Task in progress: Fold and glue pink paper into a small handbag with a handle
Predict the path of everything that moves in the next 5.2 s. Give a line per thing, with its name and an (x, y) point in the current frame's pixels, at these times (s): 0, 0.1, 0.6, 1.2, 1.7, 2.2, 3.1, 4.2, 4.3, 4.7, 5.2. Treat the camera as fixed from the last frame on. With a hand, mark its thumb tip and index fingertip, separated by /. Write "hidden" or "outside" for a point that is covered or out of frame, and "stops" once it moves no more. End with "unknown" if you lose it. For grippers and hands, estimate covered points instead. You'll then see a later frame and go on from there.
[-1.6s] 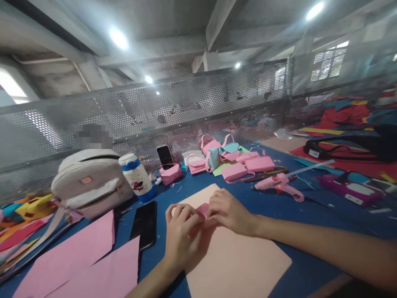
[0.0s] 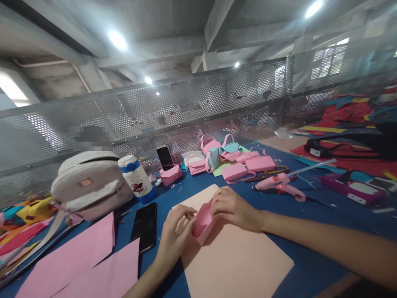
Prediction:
folded pink paper bag body: (204, 223) (205, 226) (205, 226) (209, 225) (205, 218) (204, 218) (201, 216) (208, 214) (211, 219) (213, 243) (216, 240)
left hand: (194, 217)/(197, 217) (195, 218)/(196, 223) (193, 215)/(191, 226) (202, 221)/(199, 232) (200, 219)/(198, 233) (197, 218)/(197, 230) (193, 215)/(193, 205) (200, 219)/(194, 197) (198, 218)/(195, 205) (206, 225)/(203, 230) (202, 227)/(199, 233)
right hand: (213, 215)/(212, 220) (214, 214)/(210, 219) (212, 212)/(208, 209) (213, 256)/(203, 196) (214, 247)/(205, 191) (215, 246)/(204, 192) (212, 247)/(207, 190) (212, 213)/(203, 200) (212, 206)/(205, 206) (211, 227)/(218, 226) (214, 225)/(218, 223)

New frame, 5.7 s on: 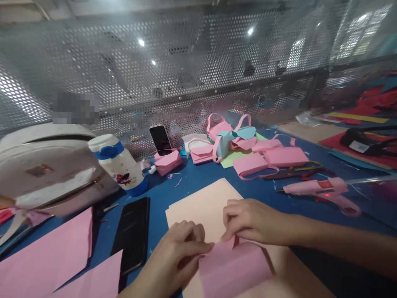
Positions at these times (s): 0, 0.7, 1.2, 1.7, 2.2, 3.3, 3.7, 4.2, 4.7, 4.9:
folded pink paper bag body: (234, 267) (233, 259) (236, 267) (223, 273) (219, 243) (216, 270) (219, 263) (214, 238) (219, 235) (218, 239)
left hand: (203, 249)/(219, 251) (201, 247)/(212, 242) (194, 246)/(198, 249) (200, 260)/(214, 243) (218, 285)/(205, 211) outside/(215, 224) outside/(203, 214) (197, 252)/(195, 210) (209, 262)/(218, 232) (211, 258)/(219, 229)
right hand: (230, 233)/(225, 246) (249, 238)/(241, 241) (259, 235)/(250, 243) (232, 239)/(224, 238) (237, 205)/(225, 203) (238, 261)/(210, 246) (235, 271)/(212, 240) (232, 230)/(229, 215) (233, 222)/(233, 217) (242, 213)/(234, 219)

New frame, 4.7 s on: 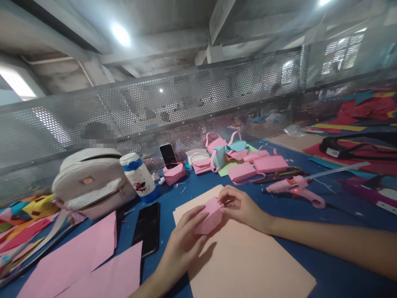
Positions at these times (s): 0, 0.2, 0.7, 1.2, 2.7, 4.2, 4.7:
folded pink paper bag body: (210, 216) (209, 219) (218, 249) (215, 256) (217, 262) (211, 233) (206, 240)
left hand: (203, 234)/(209, 214) (205, 234)/(210, 212) (205, 229)/(210, 225) (205, 236)/(199, 246) (185, 252)/(197, 261) (202, 261)/(216, 250) (210, 276)/(197, 205)
right hand: (220, 208)/(219, 205) (225, 202)/(219, 204) (219, 213)/(217, 215) (218, 232)/(217, 232) (229, 231)/(230, 232) (225, 216)/(219, 218) (222, 221)/(215, 220)

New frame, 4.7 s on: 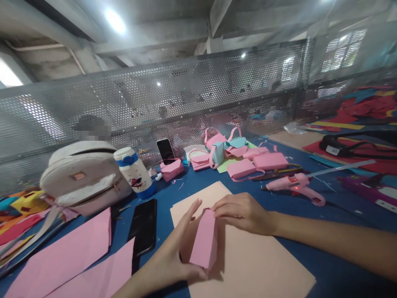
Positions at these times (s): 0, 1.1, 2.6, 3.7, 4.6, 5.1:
folded pink paper bag body: (205, 239) (207, 245) (205, 220) (197, 175) (203, 188) (203, 188)
pink paper sheet: (102, 276) (102, 276) (102, 276) hidden (108, 293) outside
left hand: (208, 276)/(195, 202) (218, 280)/(188, 202) (202, 228)/(198, 201) (193, 181)/(197, 169) (112, 270)/(123, 250) (125, 255)/(123, 256)
right hand: (221, 219)/(214, 218) (217, 226)/(209, 222) (216, 225)/(206, 208) (220, 251)/(207, 245) (217, 252)/(209, 251) unknown

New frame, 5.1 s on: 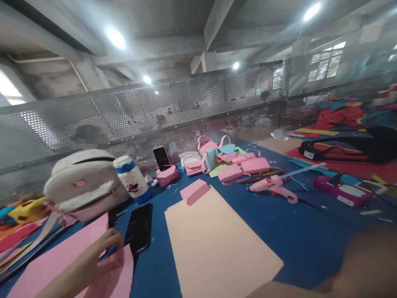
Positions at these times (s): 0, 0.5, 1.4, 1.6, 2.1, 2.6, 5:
pink paper sheet: (113, 280) (167, 254) (225, 241) (219, 233) (206, 226) (206, 223) (222, 231)
left hand: (122, 252)/(120, 254) (149, 219)/(144, 220) (190, 232)/(203, 218) (193, 230)/(205, 225) (188, 238)/(202, 224) (188, 236)/(201, 222) (192, 249)/(196, 230)

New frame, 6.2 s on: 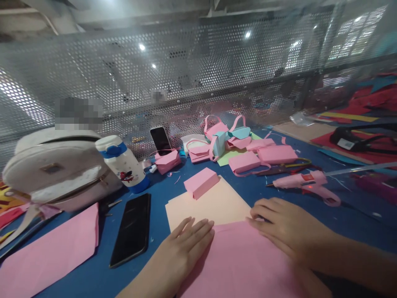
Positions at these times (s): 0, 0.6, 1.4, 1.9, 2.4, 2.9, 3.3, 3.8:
pink paper sheet: (239, 263) (243, 287) outside (264, 289) (273, 291) outside outside outside
left hand: (197, 245)/(219, 232) (212, 240)/(217, 245) (228, 276)/(202, 279) (223, 226)/(201, 246) (198, 262)/(175, 291) (190, 245)/(172, 273) (203, 234)/(187, 264) (166, 237)/(150, 270)
right hand: (259, 230)/(248, 226) (246, 233)/(252, 225) (244, 242)/(246, 231) (220, 210)/(226, 212) (232, 201)/(239, 201) (230, 216)/(228, 217) (203, 227)/(203, 232) (231, 232)/(232, 238)

